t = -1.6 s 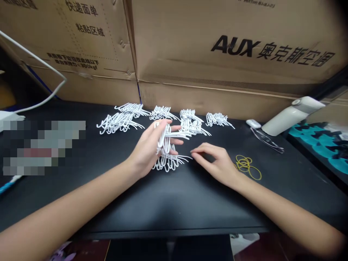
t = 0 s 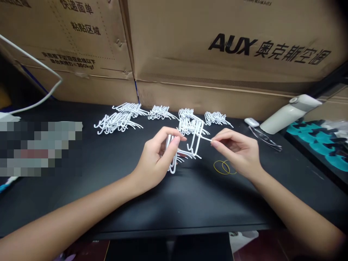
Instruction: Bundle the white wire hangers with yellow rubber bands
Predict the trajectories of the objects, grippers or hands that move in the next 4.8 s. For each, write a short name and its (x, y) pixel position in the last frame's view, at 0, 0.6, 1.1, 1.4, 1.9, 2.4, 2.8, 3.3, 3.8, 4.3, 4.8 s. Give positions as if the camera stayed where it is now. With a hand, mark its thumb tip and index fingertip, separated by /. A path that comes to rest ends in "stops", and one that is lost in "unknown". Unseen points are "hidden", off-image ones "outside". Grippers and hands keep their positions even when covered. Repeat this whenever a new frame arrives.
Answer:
bunch of white wire hangers: (173, 152) (173, 151) (175, 152) (177, 155) (184, 163) (184, 162) (184, 163) (184, 164) (185, 165) (185, 165) (184, 167)
white wire hanger: (196, 138) (187, 148) (184, 151) hidden hidden hidden hidden hidden hidden hidden hidden
left hand: (180, 141)/(183, 141) (185, 144)/(182, 140) (187, 145)/(183, 137) (189, 150)/(186, 139) (196, 166)/(194, 149) (194, 149)/(195, 144) (194, 151)/(195, 143) (190, 148)/(193, 149) (192, 151)/(195, 149) (198, 159)/(200, 148) (195, 153)/(195, 152)
right hand: (212, 145)/(212, 146) (204, 152)/(203, 153) (200, 154)/(200, 156) (196, 161)/(195, 163) (194, 170)/(189, 172) (195, 166)/(191, 170) (193, 171)/(193, 169) (193, 168)/(189, 170) (195, 170)/(190, 169) (194, 169)/(192, 169) (196, 169)/(194, 169)

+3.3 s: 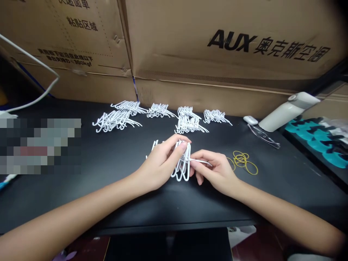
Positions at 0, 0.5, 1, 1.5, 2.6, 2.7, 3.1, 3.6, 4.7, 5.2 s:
bunch of white wire hangers: (183, 160) (184, 161) (184, 161) (183, 164) (184, 168) (184, 168) (184, 167) (183, 167) (183, 166) (194, 154)
left hand: (188, 145)/(192, 146) (191, 148)/(194, 146) (197, 155)/(199, 145) (193, 150)/(194, 149) (195, 149)/(199, 148) (194, 149)/(198, 149) (192, 149)/(196, 150) (192, 148)/(195, 149) (198, 160)/(198, 151) (203, 193)/(197, 130)
right hand: (192, 164)/(188, 166) (194, 166)/(189, 165) (193, 166)/(191, 166) (194, 165)/(193, 165) (199, 163)/(199, 169) (198, 165)/(198, 170) (199, 165)/(198, 169) (194, 166)/(193, 172) (194, 170)/(191, 173) (202, 158)/(199, 158)

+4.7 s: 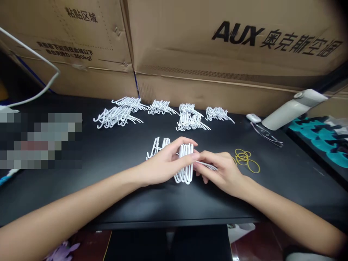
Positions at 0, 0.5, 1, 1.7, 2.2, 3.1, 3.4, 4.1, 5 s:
bunch of white wire hangers: (185, 163) (196, 151) (194, 157) (193, 156) (194, 156) (159, 126) (149, 127) (160, 138) (159, 137)
white wire hanger: hidden hidden hidden hidden hidden (170, 151) (170, 150) (198, 134) (196, 131)
left hand: (200, 156)/(200, 148) (205, 190)/(199, 127) (207, 187)/(202, 133) (208, 186)/(204, 136) (207, 187)/(203, 136) (170, 113)/(171, 110) (153, 110)/(156, 110) (171, 127)/(171, 123) (170, 131)/(169, 124)
right hand: (196, 167)/(193, 170) (204, 155)/(201, 155) (203, 159)/(200, 158) (202, 160)/(199, 158) (205, 159)/(199, 158) (196, 137)/(191, 125) (180, 151)/(179, 152) (206, 138)/(207, 140) (207, 139)/(206, 141)

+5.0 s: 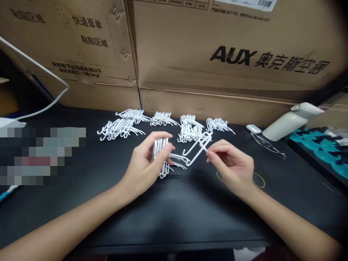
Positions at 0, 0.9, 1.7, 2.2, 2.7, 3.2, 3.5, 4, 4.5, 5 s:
bunch of white wire hangers: (162, 153) (167, 156) (175, 165) (175, 168) (175, 167) (170, 163) (170, 164) (171, 163) (167, 160) (152, 147)
white wire hanger: (198, 148) (189, 155) hidden hidden hidden hidden hidden hidden hidden hidden
left hand: (173, 147)/(172, 139) (177, 151)/(177, 143) (185, 158)/(184, 148) (187, 160)/(186, 150) (187, 156)/(184, 149) (180, 146)/(180, 145) (182, 149)/(182, 147) (185, 155)/(182, 145) (180, 150)/(179, 139) (147, 124)/(163, 128)
right hand: (209, 154)/(208, 156) (201, 161)/(200, 163) (192, 167)/(191, 171) (196, 173)/(192, 175) (196, 172)/(192, 175) (200, 175)/(198, 174) (204, 169)/(197, 173) (203, 172)/(192, 170) (200, 175)/(190, 172) (180, 166)/(179, 168)

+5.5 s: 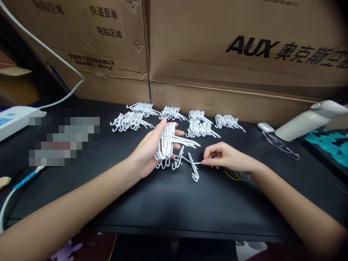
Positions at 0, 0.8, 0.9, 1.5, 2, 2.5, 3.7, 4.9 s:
bunch of white wire hangers: (167, 141) (169, 150) (172, 153) (176, 156) (177, 157) (176, 154) (181, 161) (194, 172)
white wire hanger: (194, 166) (209, 151) (207, 139) (198, 147) (195, 149) (193, 149) hidden hidden
left hand: (168, 120)/(178, 126) (167, 124)/(183, 137) (169, 125)/(186, 139) (188, 138)/(186, 143) (189, 139)/(186, 145) (193, 144)/(184, 143) (196, 150)/(192, 144) (205, 158)/(207, 145)
right hand: (203, 164)/(207, 166) (213, 150)/(219, 155) (213, 144)/(217, 150) (209, 150)/(214, 153) (206, 154)/(211, 159) (204, 151)/(209, 158) (197, 169)/(192, 173) (200, 174)/(199, 176)

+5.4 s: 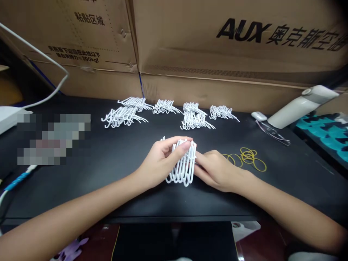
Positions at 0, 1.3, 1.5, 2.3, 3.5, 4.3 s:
bunch of white wire hangers: (183, 162) (184, 157) (184, 157) (176, 145) (172, 139) (179, 146)
white wire hanger: hidden hidden hidden hidden (206, 139) (194, 142)
left hand: (192, 143)/(195, 143) (186, 140)/(190, 133) (185, 140)/(191, 133) (188, 141)/(184, 129) (184, 140)/(180, 121) (189, 152)/(189, 132)
right hand: (189, 167)/(189, 167) (190, 162)/(192, 163) (191, 160)/(191, 163) (192, 163)/(190, 158) (212, 147)/(213, 147) (205, 150)/(204, 151)

